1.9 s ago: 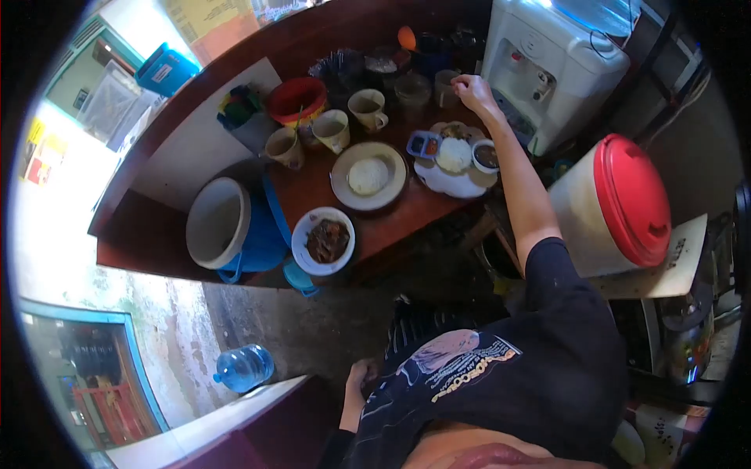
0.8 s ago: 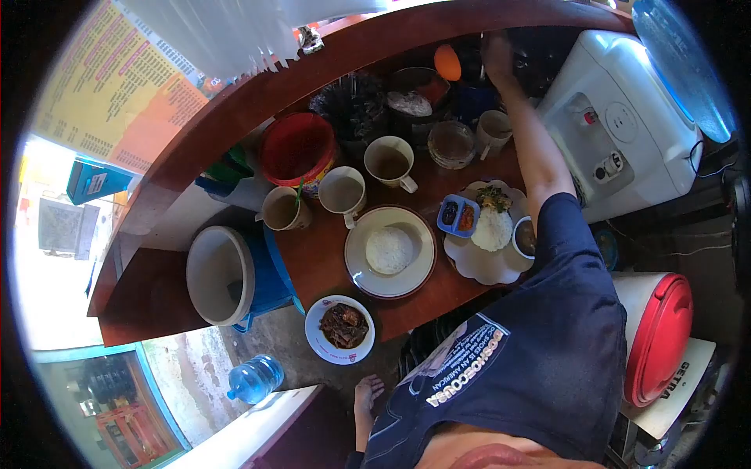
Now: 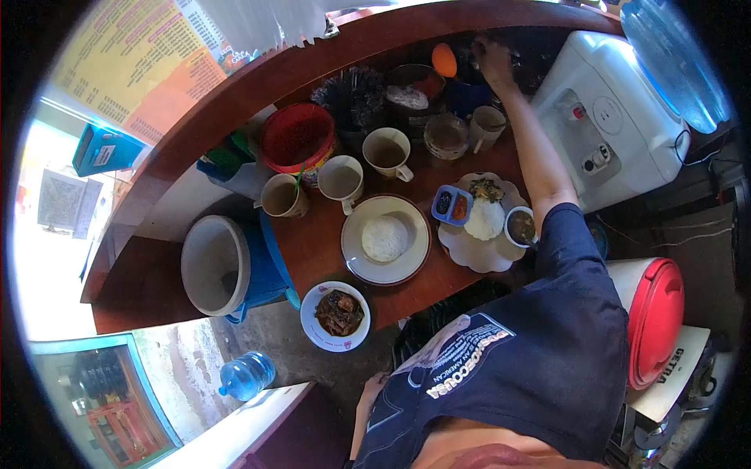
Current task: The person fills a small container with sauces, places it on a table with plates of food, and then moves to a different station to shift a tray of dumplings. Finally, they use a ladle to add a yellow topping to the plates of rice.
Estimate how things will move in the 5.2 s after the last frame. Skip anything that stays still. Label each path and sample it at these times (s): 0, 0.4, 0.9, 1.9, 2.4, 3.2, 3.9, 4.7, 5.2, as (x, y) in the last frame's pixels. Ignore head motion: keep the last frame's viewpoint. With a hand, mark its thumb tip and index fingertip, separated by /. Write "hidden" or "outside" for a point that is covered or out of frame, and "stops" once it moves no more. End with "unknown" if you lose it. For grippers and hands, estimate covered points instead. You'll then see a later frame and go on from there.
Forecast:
metal spoon: hidden (489, 81) (412, 288) (418, 233) (414, 220) hidden hidden hidden hidden
metal fork: hidden (537, 94) (440, 285) (424, 226) (420, 216) hidden hidden hidden hidden
left hand: (385, 378)/(390, 377) (401, 326)/(405, 317) (412, 279)/(429, 276) (417, 287)/(425, 281) (395, 387)/(406, 379) outside outside outside outside
right hand: (474, 46)/(477, 41) (523, 70)/(529, 68) (434, 261)/(428, 230) (434, 257)/(436, 258) (423, 237)/(432, 237) outside outside outside outside

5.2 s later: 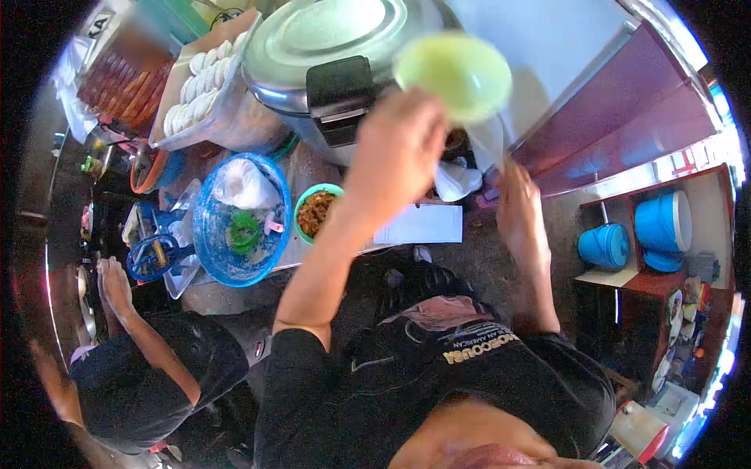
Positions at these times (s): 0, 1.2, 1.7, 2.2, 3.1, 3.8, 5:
small yellow-green bowl: (453, 77) (438, 127) stops
white plastic rice paddle: (492, 147) (455, 144) stops
clear plastic tray of dumplings: (207, 82) (207, 82) (203, 85) (206, 88) (202, 90) (328, 37) (344, 30)
left hand: (446, 122)/(437, 116) (248, 164)/(258, 160) (194, 120)/(202, 123) (192, 122)/(195, 124) (183, 132)/(182, 131) (299, 68)/(307, 67) (283, 86)/(313, 79)
right hand: (507, 181)/(505, 154) (438, 45)/(440, 46) (243, 17)/(250, 21) (246, 22)/(249, 25) (248, 6)/(254, 9) outside outside

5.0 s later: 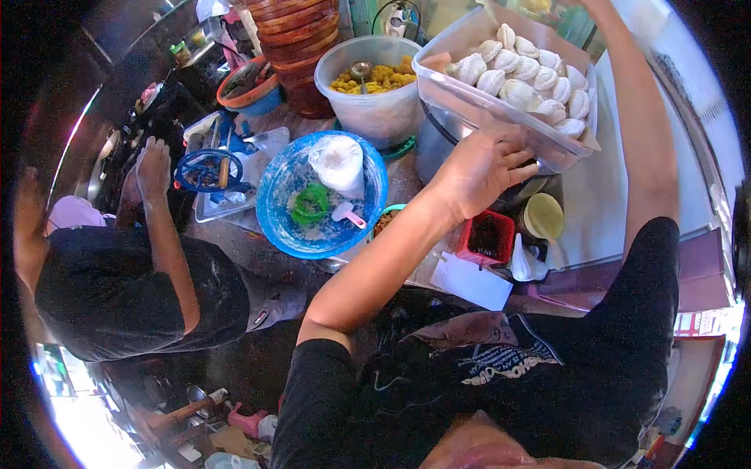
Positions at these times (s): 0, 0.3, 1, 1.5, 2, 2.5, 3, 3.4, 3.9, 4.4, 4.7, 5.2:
clear plastic tray of dumplings: (512, 87) (536, 86) stops
metal ladle: (361, 82) (361, 82) (357, 69) hidden hidden hidden (352, 65) (315, 102) (556, 387) outside outside outside

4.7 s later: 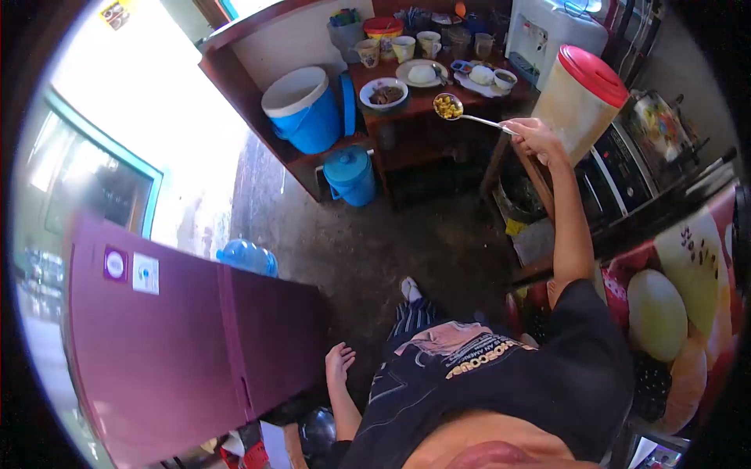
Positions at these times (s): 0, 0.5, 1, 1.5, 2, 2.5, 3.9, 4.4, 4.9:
metal ladle: (479, 120) (424, 55) (416, 54) (418, 46) (285, 167) (282, 388) outside outside outside
left hand: (335, 343)/(340, 342) (324, 238)/(329, 237) (342, 215)/(346, 217) (349, 198)/(353, 200) (336, 286)/(337, 286) (375, 390)/(377, 387) (386, 350)/(382, 346) (383, 395)/(378, 392) (409, 421)/(409, 419)
right hand: (496, 121)/(491, 125) (435, 58)/(437, 62) (430, 63)/(428, 58) (438, 54)/(434, 57) (313, 148)/(310, 158) (274, 352)/(279, 358) outside outside outside

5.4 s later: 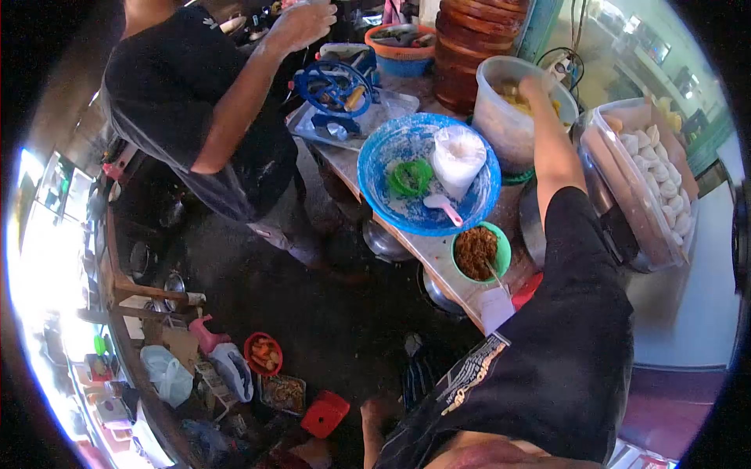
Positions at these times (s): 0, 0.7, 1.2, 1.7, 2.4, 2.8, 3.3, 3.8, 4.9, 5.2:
metal ladle: (514, 89) (518, 94) (524, 89) (522, 85) (491, 216) (392, 438) outside hidden hidden hidden
left hand: (382, 401)/(382, 399) (362, 391)/(368, 390) (373, 404)/(375, 404) (375, 393)/(380, 391) (396, 409)/(399, 404) (422, 464)/(423, 462) outside outside outside outside
right hand: (523, 88)/(524, 88) (530, 100)/(532, 101) (531, 100)/(531, 99) (523, 100)/(526, 103) (539, 209)/(525, 211) (432, 421)/(426, 418) outside unknown

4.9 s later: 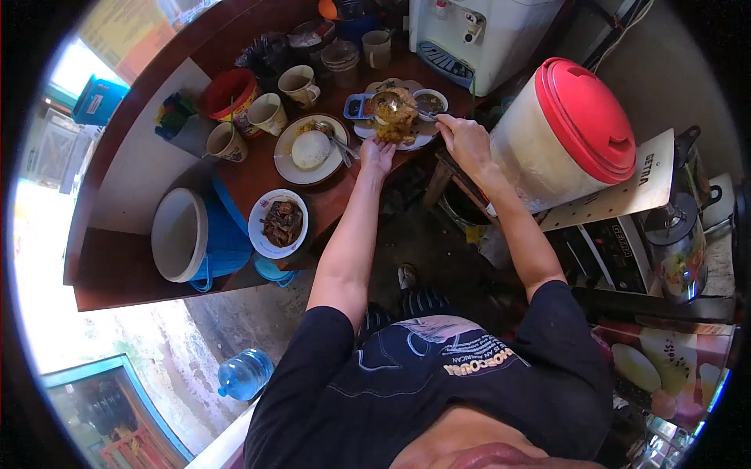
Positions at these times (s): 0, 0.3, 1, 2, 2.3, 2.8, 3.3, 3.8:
metal ladle: (415, 111) (430, 118) (509, 430) outside hidden hidden hidden hidden
left hand: (372, 135)/(378, 134) (372, 140)/(377, 137) (464, 286)/(461, 288) (509, 393)/(504, 392) (504, 381)/(498, 380) (508, 416)/(504, 413) outside outside
right hand: (438, 126)/(439, 121) (456, 142)/(451, 139) (497, 444)/(494, 439) outside outside outside outside outside

